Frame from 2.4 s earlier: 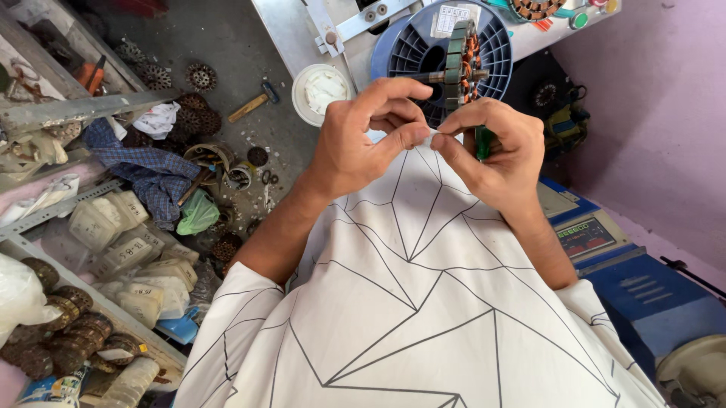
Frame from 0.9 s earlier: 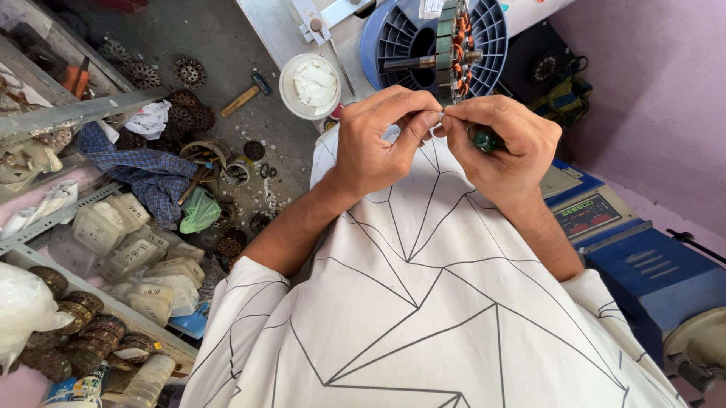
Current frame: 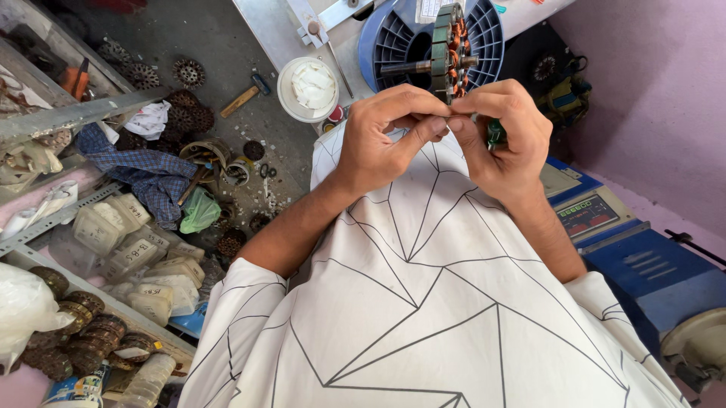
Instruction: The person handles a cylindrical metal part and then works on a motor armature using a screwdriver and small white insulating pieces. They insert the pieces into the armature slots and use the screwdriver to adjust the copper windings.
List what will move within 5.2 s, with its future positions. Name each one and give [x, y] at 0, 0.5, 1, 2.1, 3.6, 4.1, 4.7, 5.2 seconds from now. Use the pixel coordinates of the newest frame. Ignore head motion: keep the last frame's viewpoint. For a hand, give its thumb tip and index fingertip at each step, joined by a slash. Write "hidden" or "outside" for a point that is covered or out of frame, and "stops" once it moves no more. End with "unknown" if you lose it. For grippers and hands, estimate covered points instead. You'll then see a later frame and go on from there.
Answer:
copper-wound motor armature: [450, 57] [450, 57] [450, 57] [457, 64] [442, 82] [440, 77] [434, 63] [443, 61]
green-handled screwdriver: [495, 135] [488, 139] [488, 141] [494, 122] [519, 58] [528, 48] [546, 52] [527, 96]
small white insulating piece: [449, 112] [443, 112] [445, 116] [471, 76] [460, 86] hidden hidden hidden
left hand: [445, 122]/[447, 112] [439, 120]/[440, 103] [437, 119]/[438, 110] [449, 83]/[464, 45] [442, 94]/[456, 43] [437, 91]/[452, 42] [437, 109]/[441, 22] [446, 107]/[443, 27]
right hand: [448, 112]/[460, 105] [444, 122]/[455, 113] [450, 117]/[456, 112] [471, 80]/[478, 77] [463, 78]/[472, 68] [470, 77]/[482, 65] [550, 42]/[596, 9] [499, 87]/[591, 93]

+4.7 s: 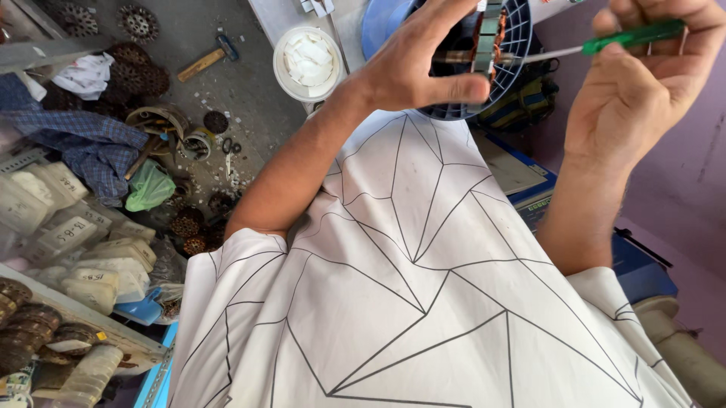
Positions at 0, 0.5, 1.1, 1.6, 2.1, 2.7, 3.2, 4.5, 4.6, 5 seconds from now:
copper-wound motor armature: [488, 45] [489, 45] [489, 57] [499, 64] [493, 59] [493, 61] [494, 70] [523, 48] stops
green-handled screwdriver: [596, 45] [592, 91] [538, 117] [544, 132] [562, 61] [603, 42] [565, 24] [492, 319] [472, 263] [528, 155]
left hand: [477, 96]/[503, 1] [480, 95]/[497, 6] [475, 65]/[499, 23] [486, 71]/[515, 31] [479, 70]/[509, 28] [482, 64]/[509, 30] [483, 76]/[509, 43] [324, 57]/[324, 53] [321, 61]/[321, 57] [323, 74]/[326, 66]
right hand: [603, 34]/[657, 4] [555, 78]/[672, 93] [515, 91]/[567, 127] [536, 91]/[561, 146] [544, 50]/[602, 54] [557, 39]/[667, 21] [539, 46]/[578, 25] [482, 341]/[452, 371] [464, 274]/[430, 282] [505, 148]/[509, 95]

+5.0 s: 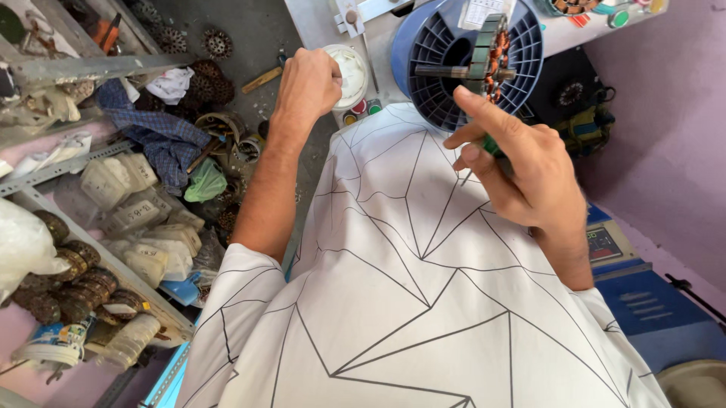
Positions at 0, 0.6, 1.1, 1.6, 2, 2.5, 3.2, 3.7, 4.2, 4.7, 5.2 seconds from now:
green-handled screwdriver: [485, 150] [496, 112] [516, 116] [537, 119] [533, 127] [540, 115] [537, 143] [540, 144] [537, 137] [541, 124] [523, 132]
small white insulating piece: hidden [433, 97] [480, 77] [486, 83] [490, 85] [494, 90] [485, 98] [488, 102] [489, 104] [503, 79] [499, 79]
left hand: [335, 79]/[338, 72] [424, 94]/[426, 86] [471, 76]/[473, 72] [477, 84]/[481, 74] [481, 81]/[483, 73] [483, 91]/[491, 78] [480, 104]/[482, 85] [482, 109]/[484, 91] [482, 111]/[485, 96] [472, 71]/[499, 21] [482, 68]/[508, 52]
right hand: [468, 144]/[461, 87] [435, 92]/[444, 82] [488, 81]/[495, 82] [488, 84]/[503, 75] [494, 84]/[506, 79] [487, 84]/[508, 81] [486, 103]/[501, 97] [496, 101]/[503, 96] [491, 109]/[501, 99] [506, 87]/[516, 78] [503, 87]/[502, 81]

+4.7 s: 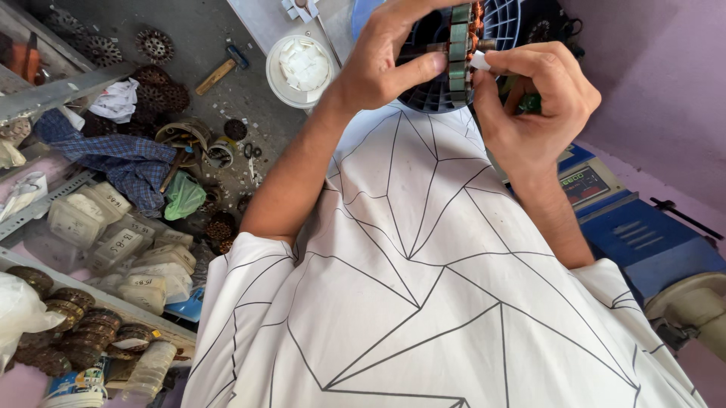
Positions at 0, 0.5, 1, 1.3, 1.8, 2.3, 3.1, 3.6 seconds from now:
copper-wound motor armature: [466, 48] [463, 55] [452, 63] [443, 67] [446, 76] [446, 66] [477, 45] [480, 52]
green-handled screwdriver: [526, 104] [508, 115] [536, 67] [550, 53] [540, 66] [547, 62] [546, 103] [525, 84]
left hand: [446, 57]/[468, 0] [456, 50]/[481, 32] [456, 57]/[479, 36] [451, 78]/[478, 29] [452, 80]/[487, 31] [454, 113]/[475, 15] [454, 57]/outside [463, 59]/[483, 8]
right hand: [484, 68]/[494, 59] [481, 68]/[480, 65] [477, 67]/[485, 60] [482, 68]/[489, 56] [479, 65]/[499, 59] [547, 49]/[589, 13] [519, 87]/[604, 122] [501, 71]/[549, 100]

